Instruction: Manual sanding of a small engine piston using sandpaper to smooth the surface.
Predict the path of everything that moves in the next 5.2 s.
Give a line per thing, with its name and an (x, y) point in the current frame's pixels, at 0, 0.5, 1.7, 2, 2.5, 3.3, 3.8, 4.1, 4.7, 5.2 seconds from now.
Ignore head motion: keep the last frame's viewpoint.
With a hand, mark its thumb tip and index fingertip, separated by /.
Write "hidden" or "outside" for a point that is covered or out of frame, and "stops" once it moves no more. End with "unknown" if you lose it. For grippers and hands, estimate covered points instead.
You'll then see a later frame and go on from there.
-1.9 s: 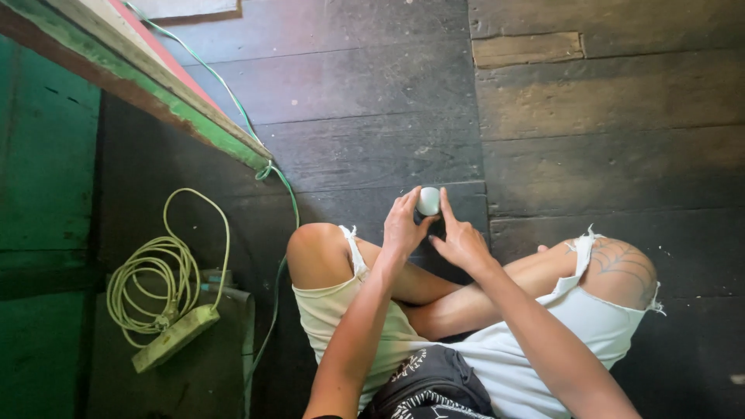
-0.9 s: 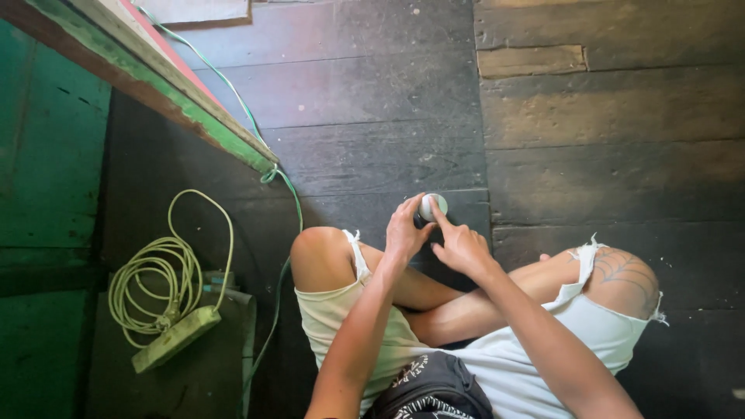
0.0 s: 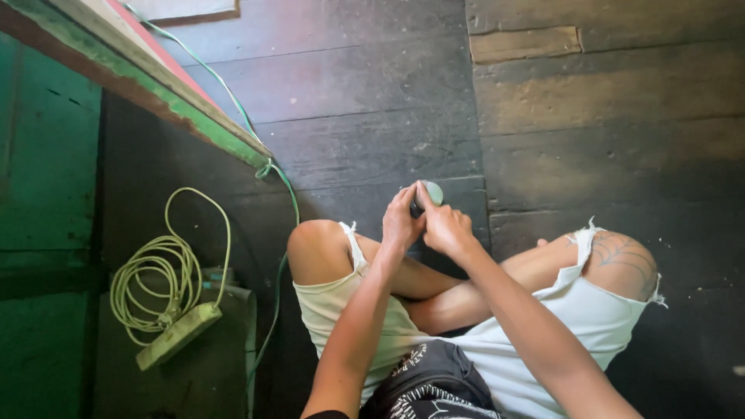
right hand: (430, 231)/(421, 185) (428, 230)/(422, 180) (423, 238)/(433, 186) (426, 232)/(435, 182) (432, 249)/(431, 194) (429, 236)/(436, 186) (427, 243)/(432, 191) (428, 242)/(434, 189) (431, 238)/(435, 187) (431, 236)/(431, 187)

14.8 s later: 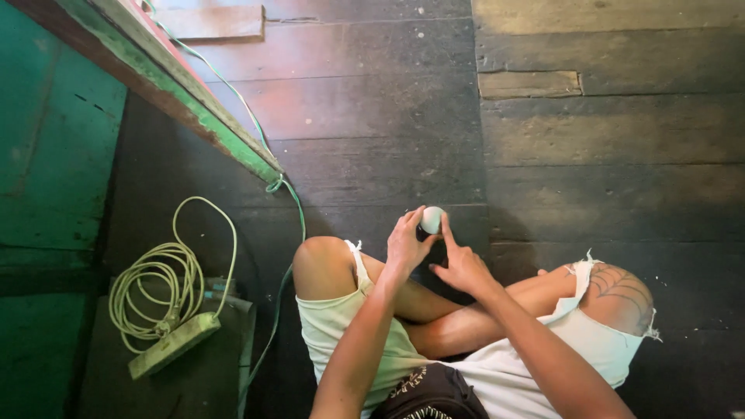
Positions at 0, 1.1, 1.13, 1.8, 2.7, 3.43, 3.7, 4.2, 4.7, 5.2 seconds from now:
left hand: (436, 241)/(424, 209) (438, 238)/(435, 223) (437, 237)/(435, 223) (436, 235)/(436, 224) (433, 251)/(424, 214) stops

